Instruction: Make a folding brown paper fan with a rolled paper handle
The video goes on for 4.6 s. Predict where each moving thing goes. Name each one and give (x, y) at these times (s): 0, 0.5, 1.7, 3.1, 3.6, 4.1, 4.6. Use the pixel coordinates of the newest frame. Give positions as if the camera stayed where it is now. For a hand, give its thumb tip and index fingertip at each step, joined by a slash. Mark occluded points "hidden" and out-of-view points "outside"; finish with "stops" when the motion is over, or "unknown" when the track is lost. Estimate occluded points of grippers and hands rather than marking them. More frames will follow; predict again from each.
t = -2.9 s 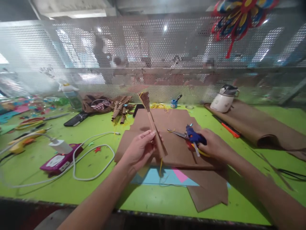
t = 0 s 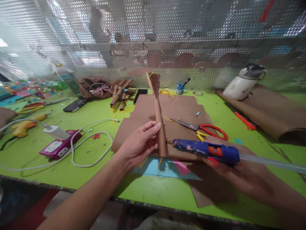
pleated brown paper fan with rolled handle and yellow string: (159, 116) (156, 116) (157, 118) (152, 116) (151, 114) (150, 113) (145, 113)
blue hot glue gun: (208, 151) (207, 154) (207, 153) hidden (209, 131) (217, 139) (217, 139)
left hand: (162, 127)/(162, 127) (159, 125)/(159, 125) (158, 125)/(159, 126) (154, 122)/(155, 123) (158, 125)/(158, 121) (162, 128)/(161, 121) (160, 128)/(160, 121)

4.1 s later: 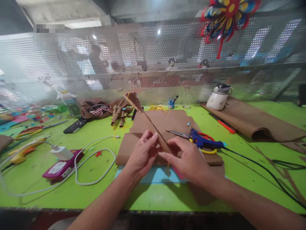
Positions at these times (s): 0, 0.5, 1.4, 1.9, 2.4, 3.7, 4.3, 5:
pleated brown paper fan with rolled handle and yellow string: (150, 125) (146, 126) (148, 124) (149, 125) (149, 126) (164, 132) (163, 132) (153, 130)
left hand: (160, 135)/(159, 131) (159, 137)/(158, 131) (160, 138)/(160, 134) (160, 138)/(160, 134) (160, 139)/(160, 132) (171, 148)/(171, 146) (170, 147)/(172, 140) (159, 138)/(159, 136)
right hand: (162, 154)/(165, 149) (166, 151)/(167, 151) (168, 155)/(163, 147) (168, 157)/(164, 149) (167, 156)/(171, 158) (165, 141)/(163, 136) (167, 144)/(164, 139) (176, 142)/(172, 135)

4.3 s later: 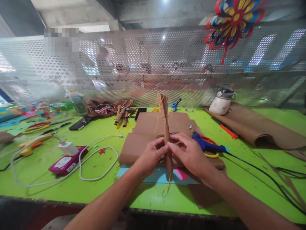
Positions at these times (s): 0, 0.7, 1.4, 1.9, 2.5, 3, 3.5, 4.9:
pleated brown paper fan with rolled handle and yellow string: (166, 132) (157, 130) (156, 132) (167, 131) (172, 130) (172, 131) (170, 130) (171, 133)
left hand: (173, 146)/(175, 141) (163, 138)/(162, 136) (161, 140)/(161, 139) (166, 148)/(171, 143) (166, 151)/(170, 146) (165, 150)/(171, 145) (166, 147)/(170, 142) (170, 147)/(172, 139)
right hand: (170, 144)/(167, 140) (179, 143)/(175, 137) (171, 138)/(171, 142) (186, 112)/(183, 109) (191, 93)/(189, 95) (193, 102)/(182, 95) (208, 71)/(203, 76) (207, 84)/(198, 75)

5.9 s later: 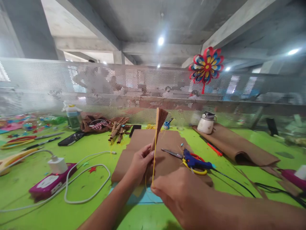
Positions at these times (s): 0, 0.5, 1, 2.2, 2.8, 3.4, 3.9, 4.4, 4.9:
pleated brown paper fan with rolled handle and yellow string: (154, 142) (154, 139) (154, 139) (148, 139) (153, 138) (158, 140) (158, 140) (163, 138) (165, 140)
left hand: (157, 153)/(156, 145) (156, 153)/(157, 144) (155, 155)/(158, 146) (151, 149)/(153, 142) (157, 150)/(156, 142) (160, 155)/(160, 142) (159, 162)/(159, 143) (164, 162)/(161, 144) (159, 141)/(164, 137)
right hand: (159, 190)/(162, 200) (170, 134)/(170, 138) (172, 125)/(174, 131) (154, 213)/(152, 217) (160, 154)/(158, 154) (157, 155)/(153, 156) (155, 155)/(152, 158) unknown

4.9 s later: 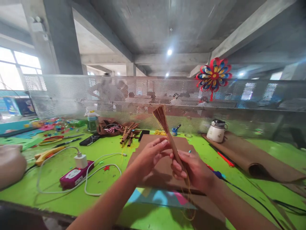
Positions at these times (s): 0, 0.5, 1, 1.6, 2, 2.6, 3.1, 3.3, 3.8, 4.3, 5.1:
pleated brown paper fan with rolled handle and yellow string: (172, 143) (171, 145) (162, 146) (157, 146) (158, 147) (152, 147) (153, 146) (151, 145) (154, 146) (161, 157) (160, 162)
left hand: (167, 143)/(171, 140) (175, 145)/(176, 144) (166, 142)/(166, 143) (158, 142)/(158, 142) (158, 142)/(158, 142) (156, 145)/(156, 145) (156, 144)/(155, 144) (155, 144)/(154, 144) (159, 148)/(161, 150) (178, 164)/(180, 153) (176, 164)/(175, 166)
right hand: (177, 152)/(172, 158) (177, 154)/(176, 161) (173, 165)/(168, 166) (172, 169)/(167, 175) (174, 172)/(173, 185) (177, 174)/(176, 184) (163, 167)/(162, 157) (162, 165)/(161, 163) (170, 163)/(170, 166) (185, 164)/(185, 167) (191, 165)/(192, 166)

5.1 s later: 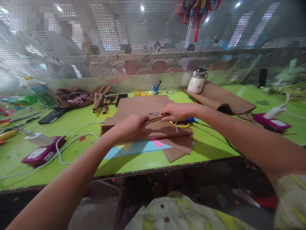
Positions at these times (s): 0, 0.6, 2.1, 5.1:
pleated brown paper fan with rolled handle and yellow string: (131, 125) (126, 128) (125, 129) (126, 135)
long flat brown paper strip: (180, 143) (180, 143) (176, 149) (187, 147)
left hand: (148, 123)/(149, 125) (141, 124)/(139, 128) (141, 125)/(137, 127) (142, 140)/(143, 137)
right hand: (164, 120)/(165, 121) (172, 132)/(173, 129) (209, 164)/(200, 164) (236, 151)/(227, 147)

